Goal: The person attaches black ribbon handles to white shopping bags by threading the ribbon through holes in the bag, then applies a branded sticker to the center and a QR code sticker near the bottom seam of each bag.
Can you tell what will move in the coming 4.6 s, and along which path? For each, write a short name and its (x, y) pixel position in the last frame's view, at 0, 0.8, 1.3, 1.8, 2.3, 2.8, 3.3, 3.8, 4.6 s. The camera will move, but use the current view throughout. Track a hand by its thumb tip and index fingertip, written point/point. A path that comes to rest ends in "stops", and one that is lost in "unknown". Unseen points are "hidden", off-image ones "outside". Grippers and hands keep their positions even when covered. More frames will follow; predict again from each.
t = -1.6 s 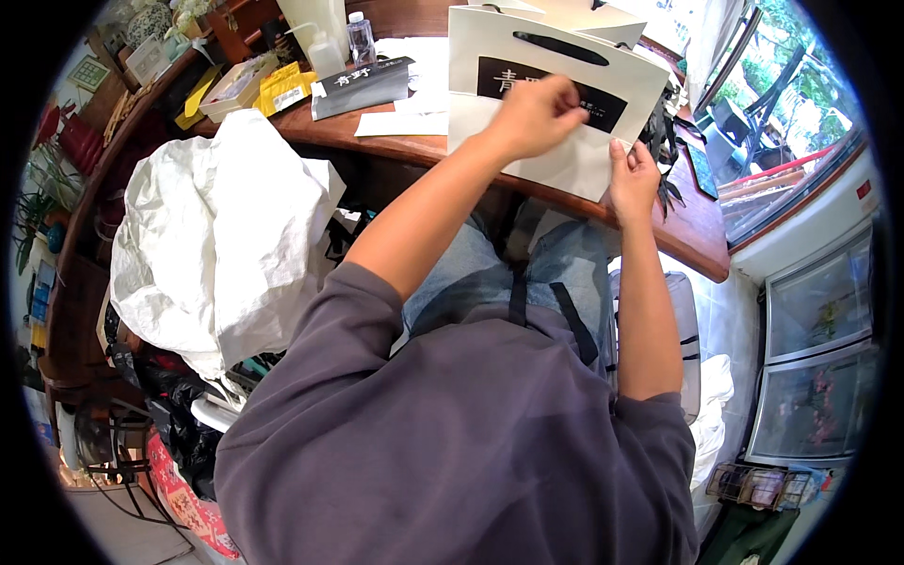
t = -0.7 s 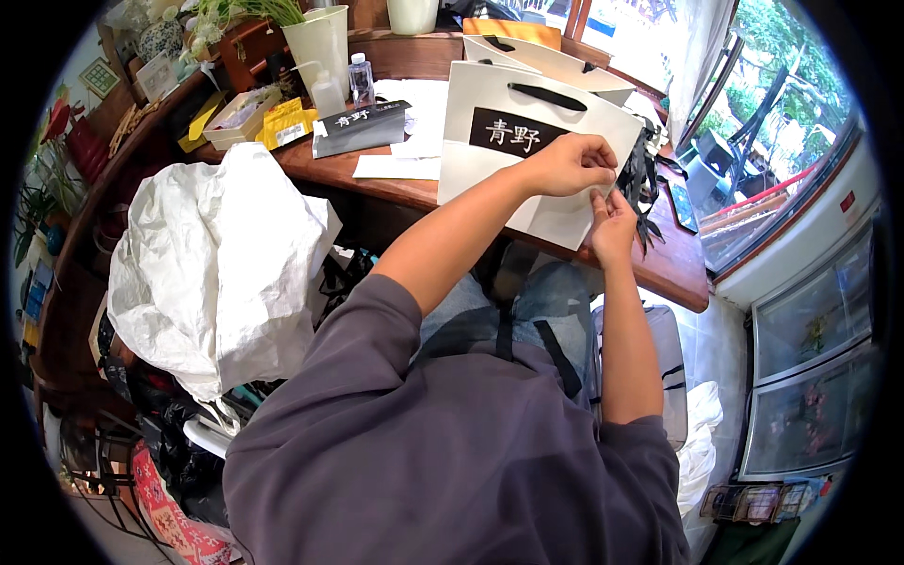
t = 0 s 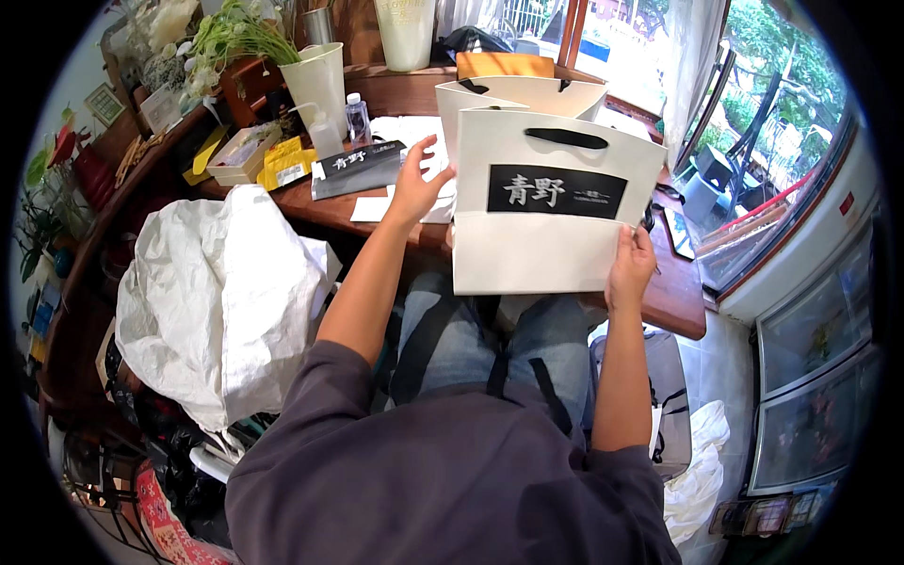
white shopping bag with black label and ribbon handles: (548, 198) (574, 166) (580, 141) (581, 134) stops
square QR code sticker: hidden hidden hidden hidden hidden hidden (418, 203) (504, 290) (497, 292)
left hand: (456, 166)/(440, 139) (509, 121)/(494, 137) (481, 134)/(482, 111) (415, 209)/(411, 200) (431, 166)/(436, 155) (403, 216)/(402, 214) (418, 214)/(417, 208) (489, 298)/(490, 290) (493, 302)/(497, 300)
right hand: (626, 225)/(620, 223) (691, 212)/(657, 193) (664, 260)/(677, 249) (616, 332)/(620, 318) (542, 309)/(553, 293) (533, 310)/(541, 296) (520, 310)/(527, 290) (505, 291)/(497, 287) (505, 299)/(502, 285)

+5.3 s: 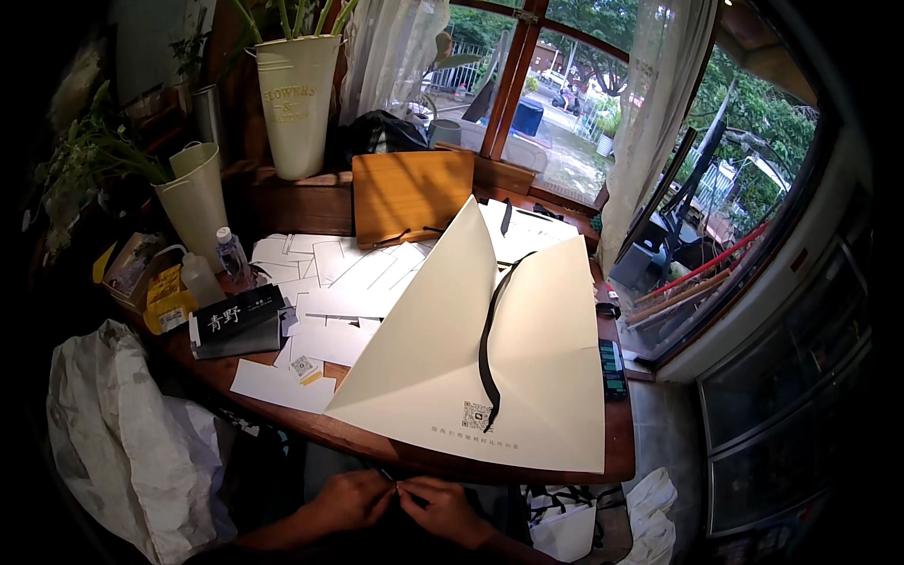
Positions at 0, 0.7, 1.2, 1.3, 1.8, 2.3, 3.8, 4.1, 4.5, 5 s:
white shopping bag with black label and ribbon handles: (487, 347) (487, 347) (487, 347) (487, 347) (487, 347) (487, 347) (477, 367) stops
square QR code sticker: (394, 483) (424, 499) (419, 518) (427, 525) (484, 469) (484, 508) (469, 450) (465, 457) (463, 462) (459, 464)
small white sticker backing paper: hidden (342, 449) (349, 343) stops
left hand: (392, 496)/(391, 489) (319, 445)/(321, 444) (400, 529)/(410, 508) (408, 530)/(415, 520) (442, 485)/(455, 473) (444, 517)/(457, 512) (440, 483)/(461, 462) (434, 489)/(457, 468) (427, 498)/(450, 477) (458, 537)/(486, 473)
right hand: (401, 495)/(399, 483) (438, 500)/(439, 498) (440, 523)/(441, 512) (447, 523)/(447, 513) (509, 482)/(520, 469) (504, 515)/(502, 511) (486, 512)/(504, 478) stops

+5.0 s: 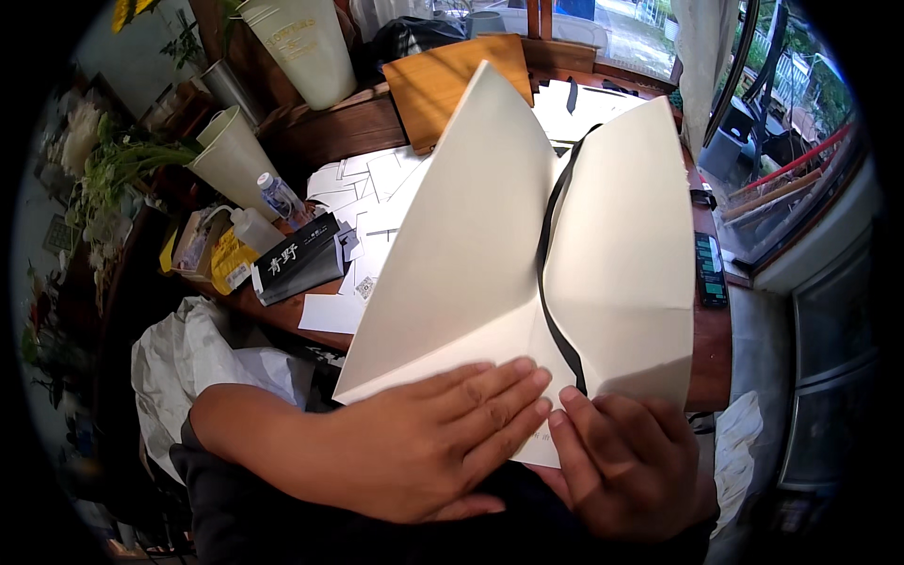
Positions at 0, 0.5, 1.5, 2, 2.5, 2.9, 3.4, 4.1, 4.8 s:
white shopping bag with black label and ribbon handles: (534, 275) (518, 277) (550, 251) stops
square QR code sticker: (369, 290) (369, 290) (369, 290) (369, 290) (378, 290) (371, 301) (478, 399) (466, 417) (469, 430)
left hand: (501, 491)/(543, 412) (392, 485)/(404, 437) (443, 388)/(478, 365) (331, 288)/(325, 274) (382, 301)/(381, 298) (382, 326)/(381, 318) (453, 407)/(457, 399) (465, 425)/(466, 418) (463, 434)/(465, 429)
right hand: (537, 467)/(569, 424) (552, 461)/(567, 430) (509, 406)/(501, 386) (528, 463)/(524, 414) (484, 458)/(477, 420) (474, 425)/(473, 395) (487, 399)/(494, 372) (476, 424)/(472, 412) (481, 431)/(479, 422)

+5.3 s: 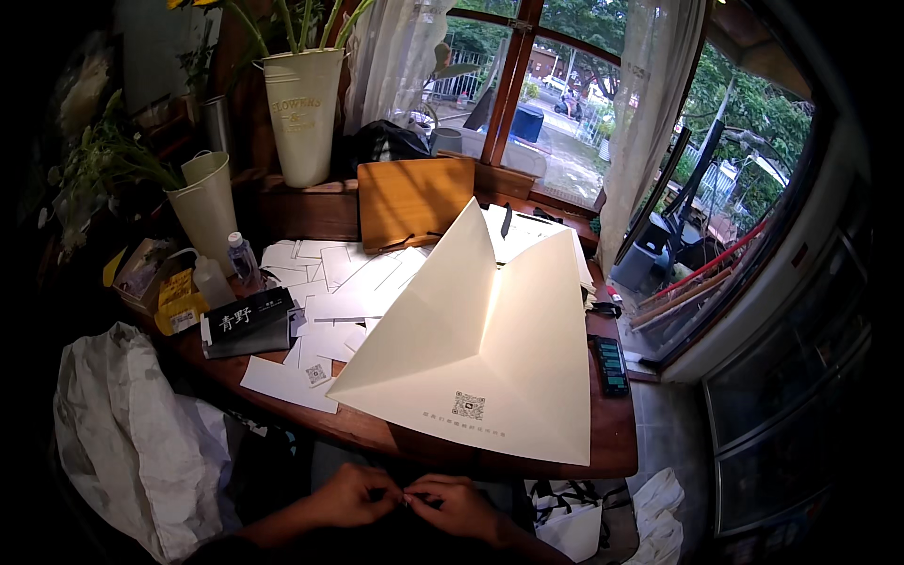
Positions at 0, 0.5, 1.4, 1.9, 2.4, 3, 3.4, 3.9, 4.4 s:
white shopping bag with black label and ribbon handles: (480, 345) (480, 345) (480, 345) (480, 345) (480, 345) (479, 342) (469, 362) (464, 363) (464, 367)
square QR code sticker: (403, 494) (405, 489) (422, 479) (426, 491) (450, 507) (465, 422) (460, 441) (454, 443) (450, 446)
left hand: (396, 499)/(400, 497) (388, 494)/(390, 489) (415, 501)/(416, 479) (415, 498)/(415, 487) (410, 515)/(428, 513) (419, 449)/(441, 430) (418, 461)/(443, 443) (418, 464)/(433, 450) (415, 470)/(433, 455)
right hand: (408, 500)/(406, 491) (415, 491)/(413, 489) (433, 481)/(431, 480) (430, 493)/(430, 484) (462, 507)/(466, 509) (486, 470)/(497, 448) (478, 502)/(475, 491) (482, 508)/(474, 497) (484, 508)/(475, 497)

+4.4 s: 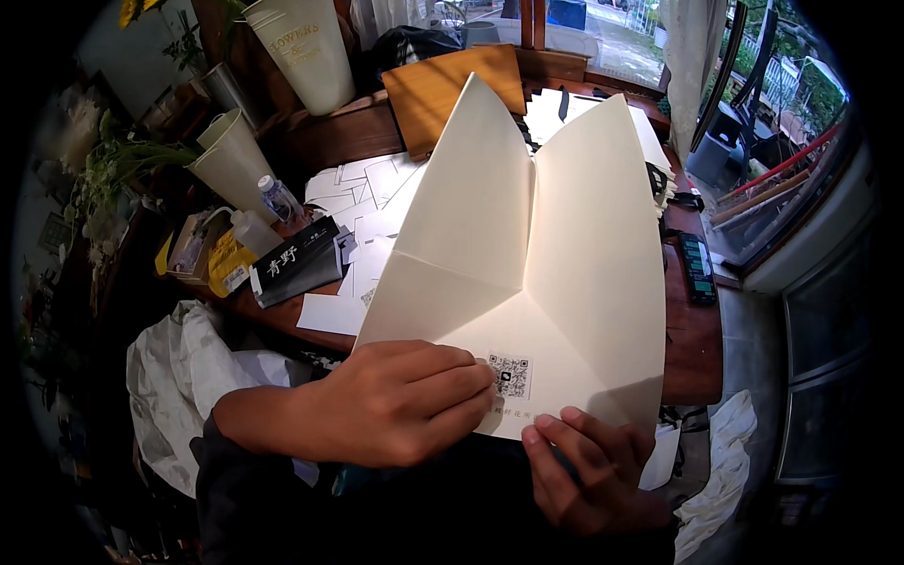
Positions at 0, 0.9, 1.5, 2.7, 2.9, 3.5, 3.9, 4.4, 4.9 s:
square QR code sticker: (508, 376) (507, 378) (509, 373) (511, 355) (510, 354) (509, 349) (502, 348) (505, 386) (499, 391)
left hand: (463, 411)/(482, 392) (463, 396)/(487, 371) (476, 372)/(485, 362) (472, 352)/(479, 340) (471, 353)/(477, 340) (465, 346)/(474, 337) (466, 363)/(476, 347) (461, 412)/(480, 389) (458, 417)/(474, 397)
right hand: (547, 452)/(534, 442) (538, 457)/(530, 444) (536, 460)/(529, 446) (534, 462)/(527, 448) (534, 462)/(527, 448) stops

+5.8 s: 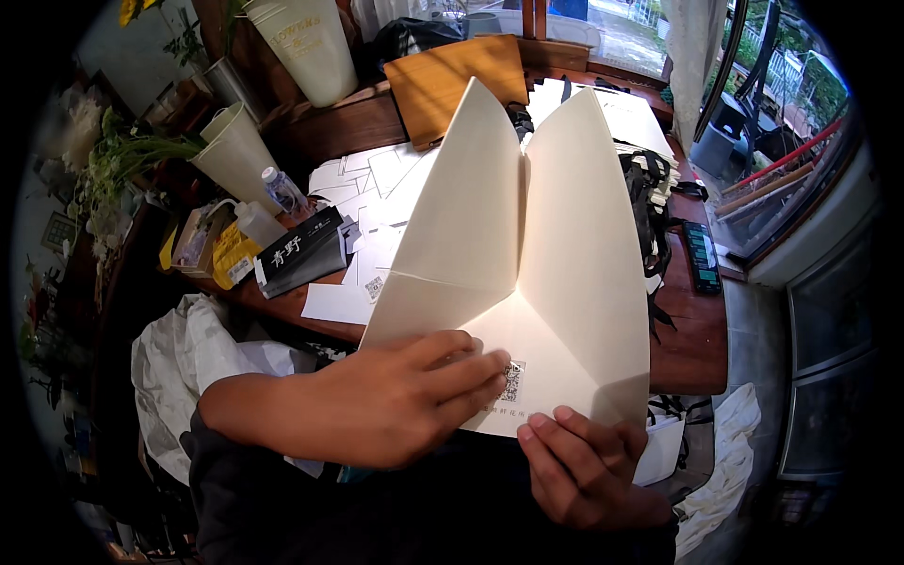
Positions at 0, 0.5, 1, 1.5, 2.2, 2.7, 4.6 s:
white shopping bag with black label and ribbon handles: (516, 275) (515, 276) (519, 274) (525, 284) (603, 333) (554, 337) (548, 299)
left hand: (457, 423)/(494, 377) (444, 428)/(485, 356) (447, 438)/(469, 364) (406, 396)/(382, 324) (551, 504)/(607, 471) (459, 366)/(463, 244) (455, 358)/(462, 333)
right hand: (536, 449)/(529, 439) (539, 446)/(531, 436) (534, 450)/(529, 435) (580, 413)/(642, 348) (679, 442)/(757, 324) (618, 397)/(656, 309) (626, 368)/(627, 347)

